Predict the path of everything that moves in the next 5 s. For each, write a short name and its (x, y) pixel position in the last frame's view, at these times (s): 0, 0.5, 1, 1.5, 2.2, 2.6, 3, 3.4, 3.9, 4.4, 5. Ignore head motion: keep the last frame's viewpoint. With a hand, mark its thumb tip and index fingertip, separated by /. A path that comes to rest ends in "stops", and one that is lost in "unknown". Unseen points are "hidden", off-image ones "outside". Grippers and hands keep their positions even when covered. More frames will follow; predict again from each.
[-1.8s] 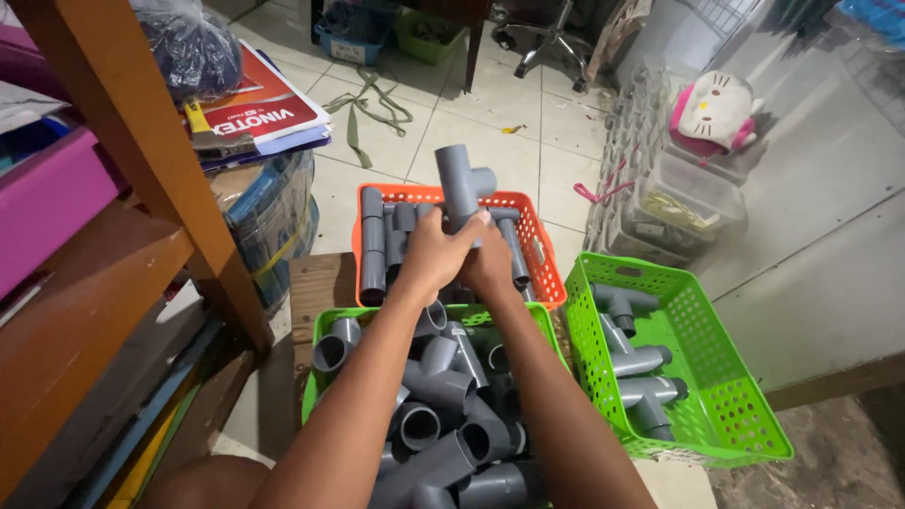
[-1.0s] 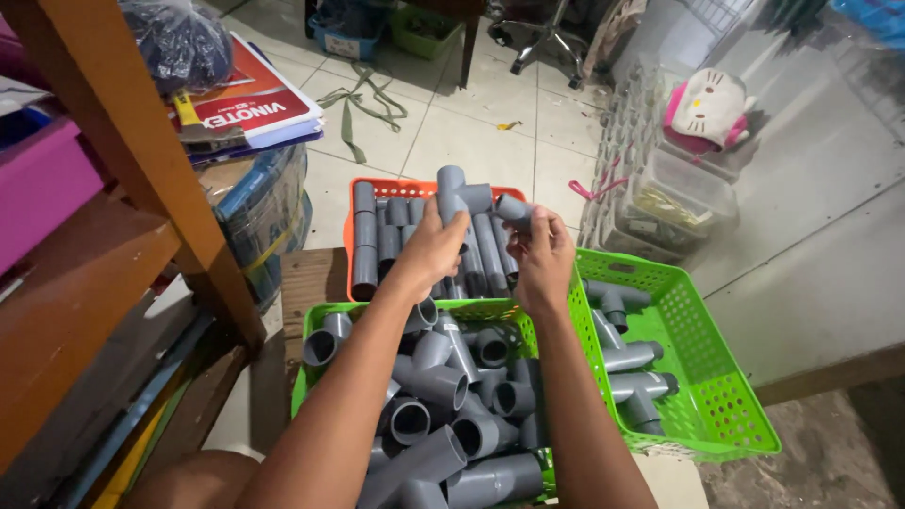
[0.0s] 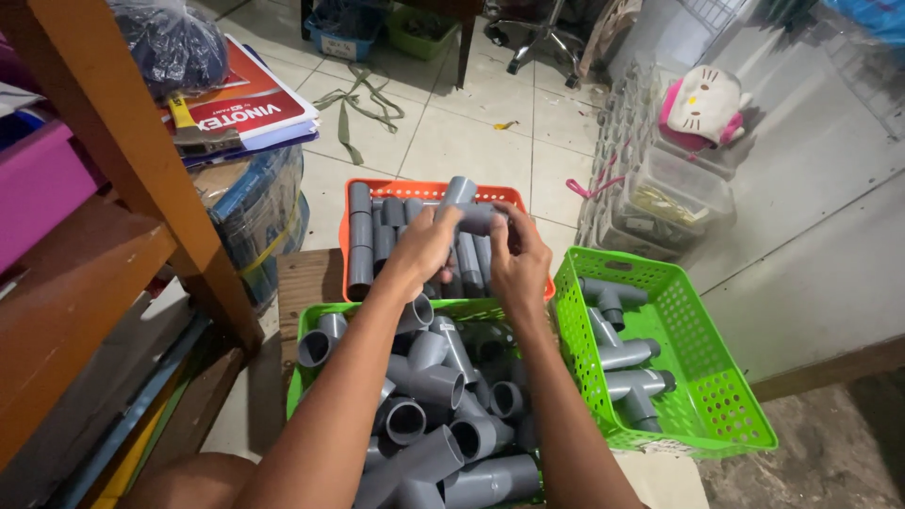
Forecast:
gray PVC tee fitting: (455, 209) (452, 209) (441, 207) (459, 216) (444, 201) (445, 199) (459, 226) (466, 226) (477, 238) (480, 242) (484, 246)
short gray PVC pipe: (489, 218) (486, 215) (431, 172) (471, 193) (474, 201) (470, 197) (468, 200) (454, 190) (466, 203) (470, 206) (471, 211)
short gray PVC pipe: hidden hidden hidden hidden hidden hidden hidden (527, 237) (529, 215) (532, 232) (529, 234)
left hand: (464, 213)/(447, 218) (510, 218)/(449, 218) (422, 158)/(466, 211) (469, 185)/(460, 209) (477, 193)/(437, 207) (474, 185)/(443, 212) (463, 190)/(464, 242) (445, 180)/(473, 233) (461, 182)/(484, 245) (467, 185)/(485, 243) (470, 192)/(487, 241)
right hand: (503, 217)/(503, 198) (504, 234)/(499, 187) (462, 245)/(463, 230) (443, 274)/(462, 240) (459, 255)/(480, 246) (479, 253)/(496, 238) (500, 279)/(515, 256) (526, 239)/(535, 221) (539, 219)/(544, 215) (549, 231)/(536, 233) (546, 230)/(552, 221)

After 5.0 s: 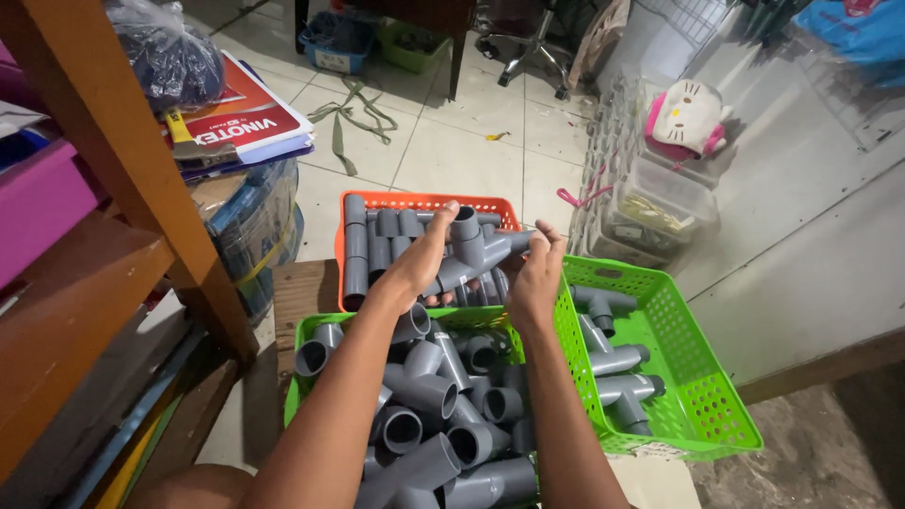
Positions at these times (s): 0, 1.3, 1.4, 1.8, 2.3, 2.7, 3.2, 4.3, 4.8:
gray PVC tee fitting: (477, 253) (483, 221) (482, 216) (503, 220) (531, 225) (653, 257) (625, 321) (643, 336) (643, 336)
short gray PVC pipe: (464, 219) (493, 228) (492, 223) (549, 233) (623, 246) (685, 257) hidden (613, 329) (613, 329)
short gray PVC pipe: (520, 242) (493, 201) (485, 196) (504, 204) (528, 215) (659, 231) hidden (669, 363) (669, 363)
gray PVC tee fitting: hidden hidden hidden hidden (391, 325) (391, 325) (391, 325) (396, 321) (449, 238)
left hand: (462, 201)/(479, 248) (486, 225)/(475, 211) (485, 220)/(469, 202) (507, 232)/(496, 200) (585, 264)/(575, 232) (646, 279)/(632, 230) (610, 364)/(595, 349) (435, 237)/(446, 227) (422, 206)/(440, 224)
right hand: (536, 238)/(542, 229) (496, 232)/(507, 194) (496, 223)/(493, 192) (503, 212)/(482, 194) (570, 226)/(546, 212) (666, 240)/(640, 251) (596, 337)/(618, 317) (396, 346)/(398, 300) (484, 229)/(482, 229)

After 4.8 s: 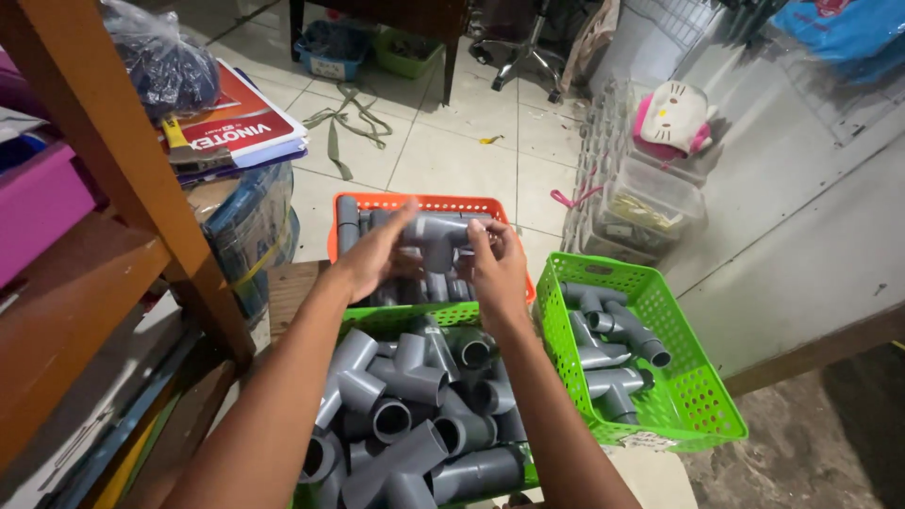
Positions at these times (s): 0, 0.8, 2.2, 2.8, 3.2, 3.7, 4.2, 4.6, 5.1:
gray PVC tee fitting: (440, 236) (356, 195) (441, 223) (434, 214) (432, 216) (443, 216) (453, 216) (450, 221) (451, 211)
short gray PVC pipe: hidden hidden (459, 262) (480, 241) (474, 236) (492, 229) stops
left hand: (412, 205)/(431, 223) (355, 182)/(340, 197) (438, 205)/(426, 213) (430, 203)/(405, 201) (437, 199)/(414, 197) (443, 199)/(425, 202) (467, 210)/(446, 209) (454, 212)/(421, 210) (461, 209)/(430, 202)
right hand: (473, 226)/(471, 226) (366, 269)/(372, 232) (446, 274)/(461, 264) (478, 246)/(485, 231) (482, 239)/(477, 227) (500, 230)/(497, 222) (506, 216)/(502, 202) (486, 225)/(485, 208) (469, 230)/(488, 221)

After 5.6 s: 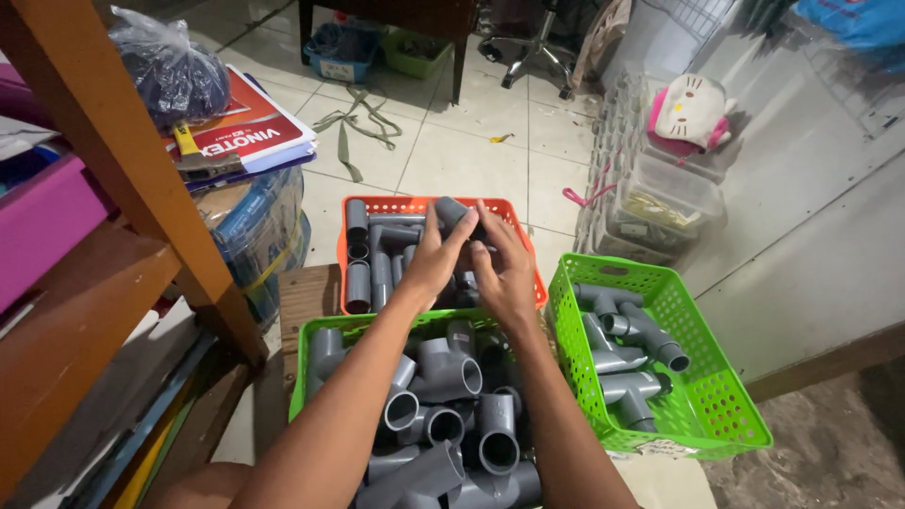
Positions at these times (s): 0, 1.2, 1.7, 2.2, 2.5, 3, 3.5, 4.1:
gray PVC tee fitting: (457, 221) (436, 225) (434, 223) (420, 213) (424, 216) (434, 221) (448, 228) (469, 242)
short gray PVC pipe: hidden (402, 213) (398, 211) (374, 207) (376, 208) (386, 213) (401, 219) (426, 257)
short gray PVC pipe: hidden hidden (468, 291) (484, 231) (484, 224) (491, 228) (496, 230) (508, 226)
left hand: (487, 209)/(440, 198) (391, 188)/(451, 228) (380, 185)/(447, 224) (356, 182)/(423, 209) (359, 183)/(425, 217) (373, 188)/(434, 225) (388, 196)/(447, 230) (428, 237)/(464, 225)
right hand: (476, 243)/(477, 204) (453, 264)/(464, 264) (455, 300)/(452, 286) (491, 235)/(500, 224) (504, 227)/(498, 224) (516, 224)/(501, 215) (510, 224)/(495, 216) (511, 225)/(512, 219)

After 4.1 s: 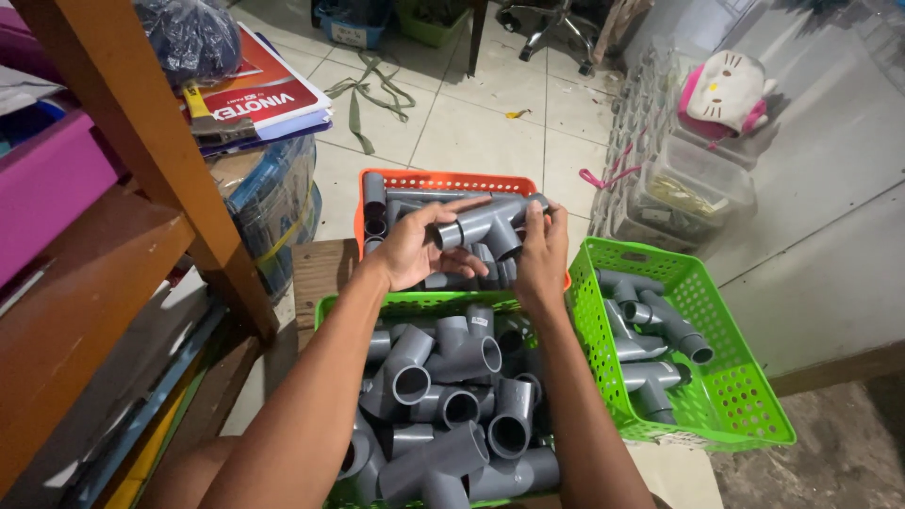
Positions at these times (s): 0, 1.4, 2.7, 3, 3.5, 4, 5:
gray PVC tee fitting: (493, 222) (431, 217) (436, 214) (440, 213) (448, 209) (470, 179) (618, 263)
short gray PVC pipe: (448, 236) (423, 253) (427, 255) (435, 252) (456, 248) (508, 203) (648, 305)
short gray PVC pipe: (536, 206) (435, 183) (441, 173) (442, 172) (437, 166) (421, 154) (574, 221)
short gray PVC pipe: hidden (470, 248) (484, 213) (479, 211) (484, 201) (492, 164) (639, 254)
left hand: (454, 215)/(491, 203) (435, 196)/(437, 193) (435, 189)/(429, 170) (443, 193)/(431, 170) (450, 192)/(426, 150) (443, 174)/(407, 145) (591, 259)/(570, 203)
right hand: (538, 205)/(538, 199) (446, 251)/(461, 244) (448, 240)/(500, 182) (420, 274)/(492, 179) (444, 263)/(492, 180) (508, 216)/(512, 178) (627, 309)/(633, 267)

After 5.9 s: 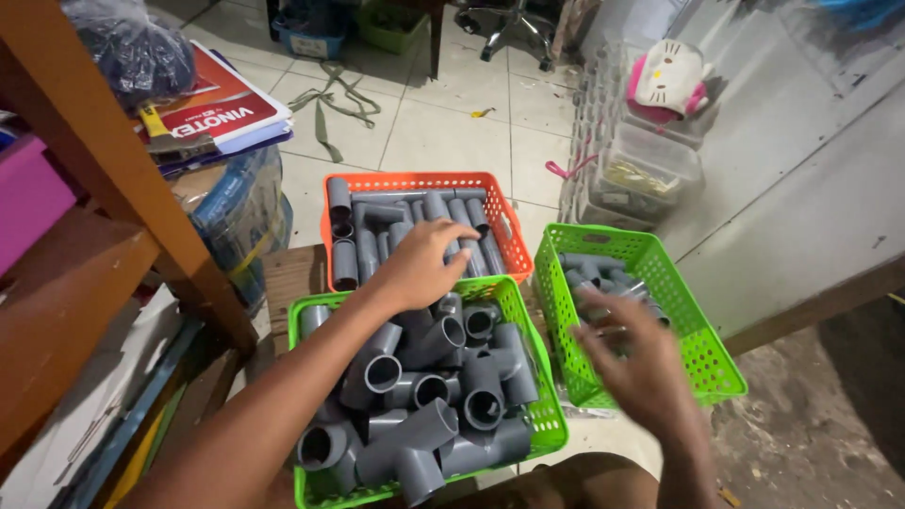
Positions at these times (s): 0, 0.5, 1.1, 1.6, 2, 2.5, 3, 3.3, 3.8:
gray PVC tee fitting: (482, 386) (491, 374) (413, 211) (403, 207) (404, 203) (397, 192) (403, 200) (407, 199) (421, 207)
short gray PVC pipe: (413, 274) (413, 274) (413, 274) (413, 274) (403, 273) (422, 261) (458, 209) (462, 200) (473, 202)
left hand: (467, 252)/(478, 240) (412, 225)/(426, 227) (424, 208)/(399, 192) (410, 197)/(376, 189) (405, 201)/(379, 192) (398, 187)/(378, 185) (403, 197)/(380, 188) (409, 199)/(391, 193) (413, 199)/(406, 200)
right hand: (571, 338)/(577, 300) (483, 396)/(477, 353) (442, 203)/(437, 187) (432, 232)/(443, 216) (409, 268)/(416, 255) (416, 262)/(414, 238) (465, 209)/(477, 198) (479, 195)/(474, 194) (493, 188)/(474, 191)

